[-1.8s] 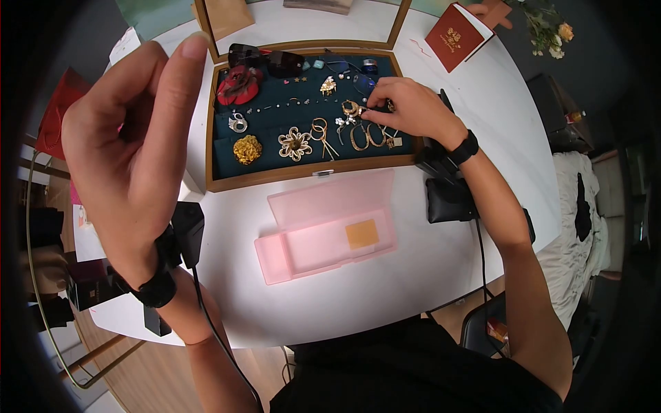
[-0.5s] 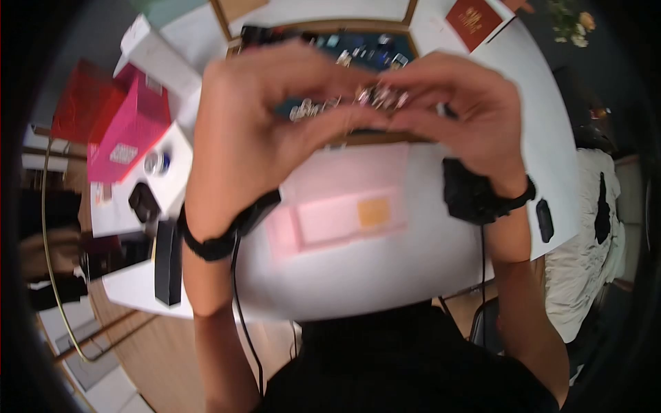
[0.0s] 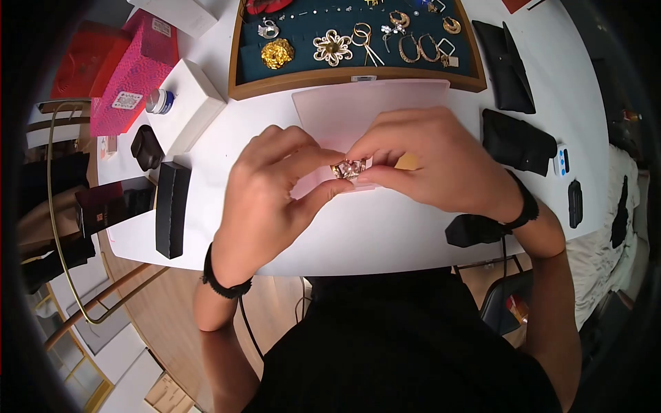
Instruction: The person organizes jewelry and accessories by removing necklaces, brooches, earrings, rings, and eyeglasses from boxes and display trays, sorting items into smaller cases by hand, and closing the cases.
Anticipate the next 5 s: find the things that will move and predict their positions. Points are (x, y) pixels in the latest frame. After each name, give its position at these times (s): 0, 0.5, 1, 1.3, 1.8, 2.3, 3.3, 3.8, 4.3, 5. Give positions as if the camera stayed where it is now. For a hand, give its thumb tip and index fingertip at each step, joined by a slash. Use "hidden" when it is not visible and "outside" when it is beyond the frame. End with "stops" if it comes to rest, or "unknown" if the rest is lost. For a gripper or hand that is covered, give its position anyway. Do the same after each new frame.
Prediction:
small jeweled rose-gold ornament: (348, 169) (334, 180) (325, 186) stops
round gold flower brooch: (277, 54) (277, 54) (277, 54) (277, 54) (277, 54) (276, 54) outside outside outside outside
left hand: (338, 192)/(337, 157) (310, 201)/(312, 147) (305, 204)/(307, 158) (308, 209)/(308, 157) (295, 210)/(278, 145) (278, 61)/(271, 30) outside outside outside outside
right hand: (368, 173)/(362, 160) (347, 185)/(353, 176) (338, 190)/(341, 181) (338, 183)/(336, 176) (369, 143)/(354, 130) (515, 55)/outside unknown

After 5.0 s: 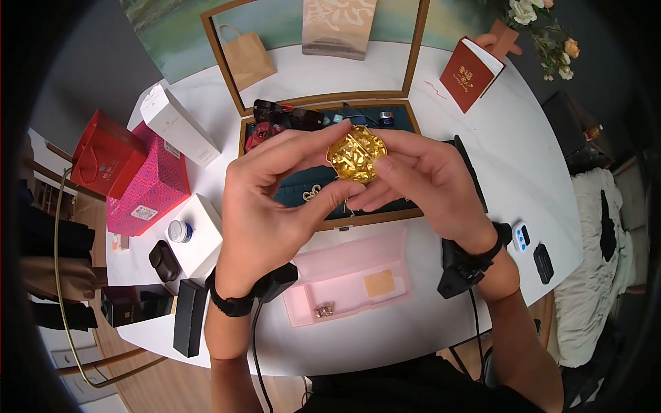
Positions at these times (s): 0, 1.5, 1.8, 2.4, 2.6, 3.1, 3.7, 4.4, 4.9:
round gold flower brooch: (357, 155) (369, 226) (351, 296) (349, 290) stops
pair of hoop earrings with dangling bars: (341, 199) (341, 199) (341, 199) (341, 199) (341, 199) (338, 195) (320, 160) (343, 167) (321, 149)
left hand: (355, 196)/(345, 125) (333, 200)/(338, 147) (231, 136)/(237, 117) (292, 190)/(300, 157) (298, 179)/(301, 147) (287, 186)/(297, 149) (284, 112)/(318, 116) (342, 157)/(353, 150) (311, 142)/(321, 132)
right hand: (381, 161)/(350, 137) (375, 254)/(361, 211) (364, 306)/(347, 284) (360, 303)/(351, 277) (370, 287)/(365, 264) (341, 177)/(342, 167) (340, 126)/(338, 131) (330, 131)/(333, 135) (353, 125)/(333, 114)

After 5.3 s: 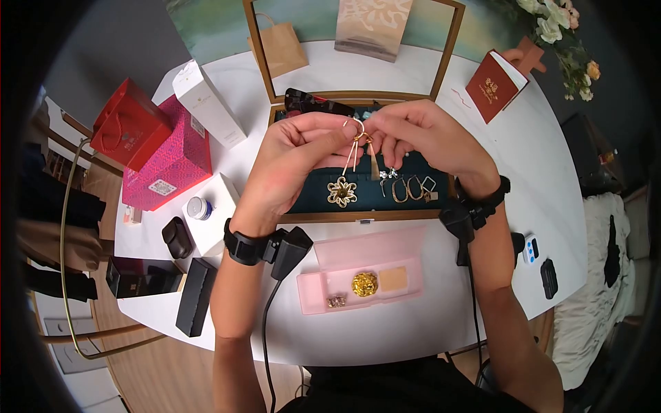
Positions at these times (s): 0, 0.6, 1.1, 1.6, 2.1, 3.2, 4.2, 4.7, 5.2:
pair of hoop earrings with dangling bars: (360, 139) (360, 137) (364, 138) (399, 274) (392, 274) (389, 276) (394, 271) (397, 273) (399, 272)
left hand: (349, 127)/(358, 124) (342, 124)/(353, 123) (336, 126)/(351, 124) (381, 281)/(384, 281) (382, 275)/(380, 274) (326, 304)/(331, 294) (321, 253)/(314, 253) (386, 184)/(365, 181) (378, 185)/(360, 188)
right hand: (375, 135)/(362, 136) (377, 128)/(373, 131) (381, 128)/(374, 132) (411, 271)/(411, 269) (408, 271)/(410, 269) (404, 277)/(392, 265) (404, 281)/(395, 267) (420, 278)/(413, 261) (422, 279)/(418, 262)

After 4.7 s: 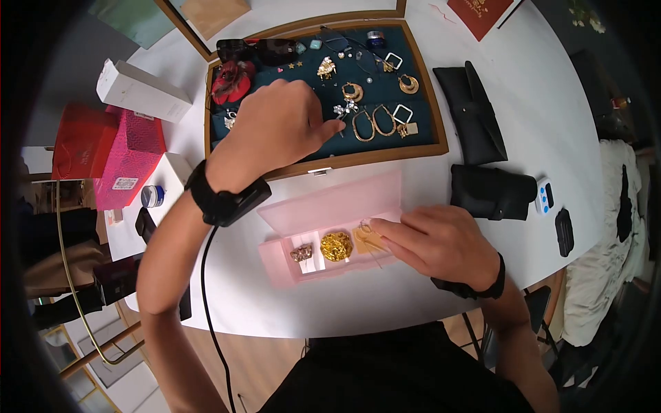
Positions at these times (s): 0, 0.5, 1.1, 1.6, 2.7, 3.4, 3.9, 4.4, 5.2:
silver flower sprig brooch: (344, 110) (343, 110) (282, 41) (241, 40) (243, 47) (242, 30) (251, 20) (249, 26) (254, 25)
left hand: (337, 123)/(311, 123) (333, 126)/(311, 133) (272, 84)/(251, 103) (205, 114)/(207, 127) (228, 82)/(245, 136) (224, 74)/(248, 109) (241, 70)/(276, 87) (252, 84)/(240, 70) (257, 84)/(240, 56)
right hand: (395, 241)/(381, 222) (397, 244)/(388, 224) (417, 218)/(407, 205) (243, 55)/outside (272, 47)/(232, 6) (246, 97)/(224, 73) (242, 38)/(257, 14) (246, 45)/(244, 25) (252, 49)/(244, 21)

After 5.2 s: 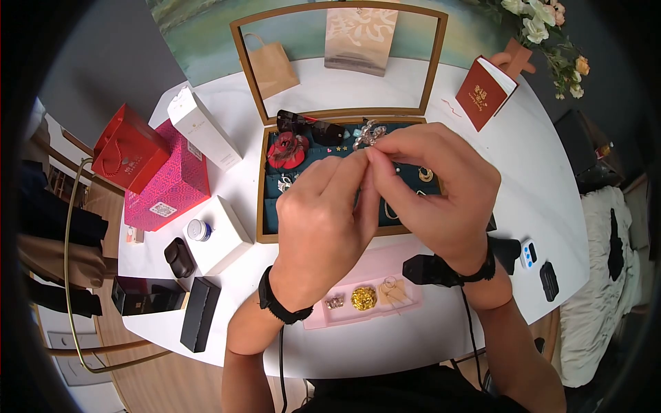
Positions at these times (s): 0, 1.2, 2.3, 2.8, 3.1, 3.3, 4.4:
silver flower sprig brooch: (369, 135) (370, 160) (367, 169) (355, 161) (358, 159) (355, 158) (347, 148)
left hand: (365, 174)/(366, 157) (371, 195)/(359, 135) (369, 195)/(360, 148) (363, 182)/(331, 131) (363, 184)/(321, 146) (361, 179)/(323, 150) (334, 139)/(341, 120)
right hand: (382, 160)/(390, 147) (387, 176)/(390, 161) (385, 165)/(385, 153) (376, 162)/(371, 145) (375, 163)/(371, 145) (382, 161)/(374, 147) (367, 169)/(358, 145)

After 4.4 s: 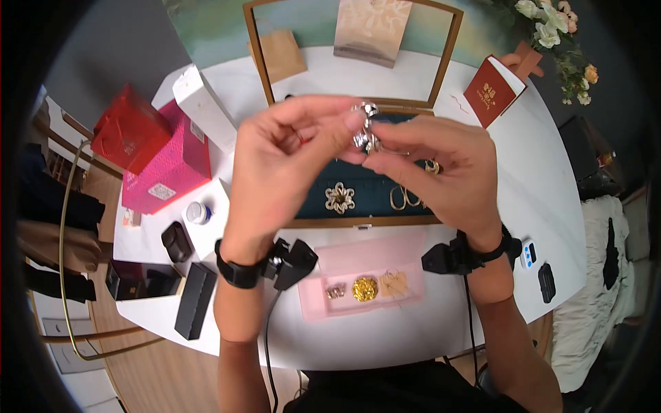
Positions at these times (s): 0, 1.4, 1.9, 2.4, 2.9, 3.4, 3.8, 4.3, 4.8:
silver flower sprig brooch: (366, 130) (406, 275) stops
gold crescent hoop earring: hidden (391, 168) (391, 168) (391, 168) (391, 168) (391, 168) (391, 168) (391, 168) (386, 229)
left hand: (353, 119)/(360, 102) (367, 181)/(367, 163) (379, 142)/(380, 130) (390, 108)/(389, 104) (312, 109)/(300, 140) (280, 107)/(249, 152) (275, 105)/(254, 148) (274, 104)/(258, 139) (302, 116)/(310, 124)
right hand: (384, 153)/(376, 128) (422, 289)/(422, 285) (415, 290)/(419, 286) (417, 287)/(419, 286) (456, 268)/(461, 271) (425, 159)/(423, 153) (412, 161)/(408, 153) (400, 172)/(390, 159) (397, 245)/(385, 218)

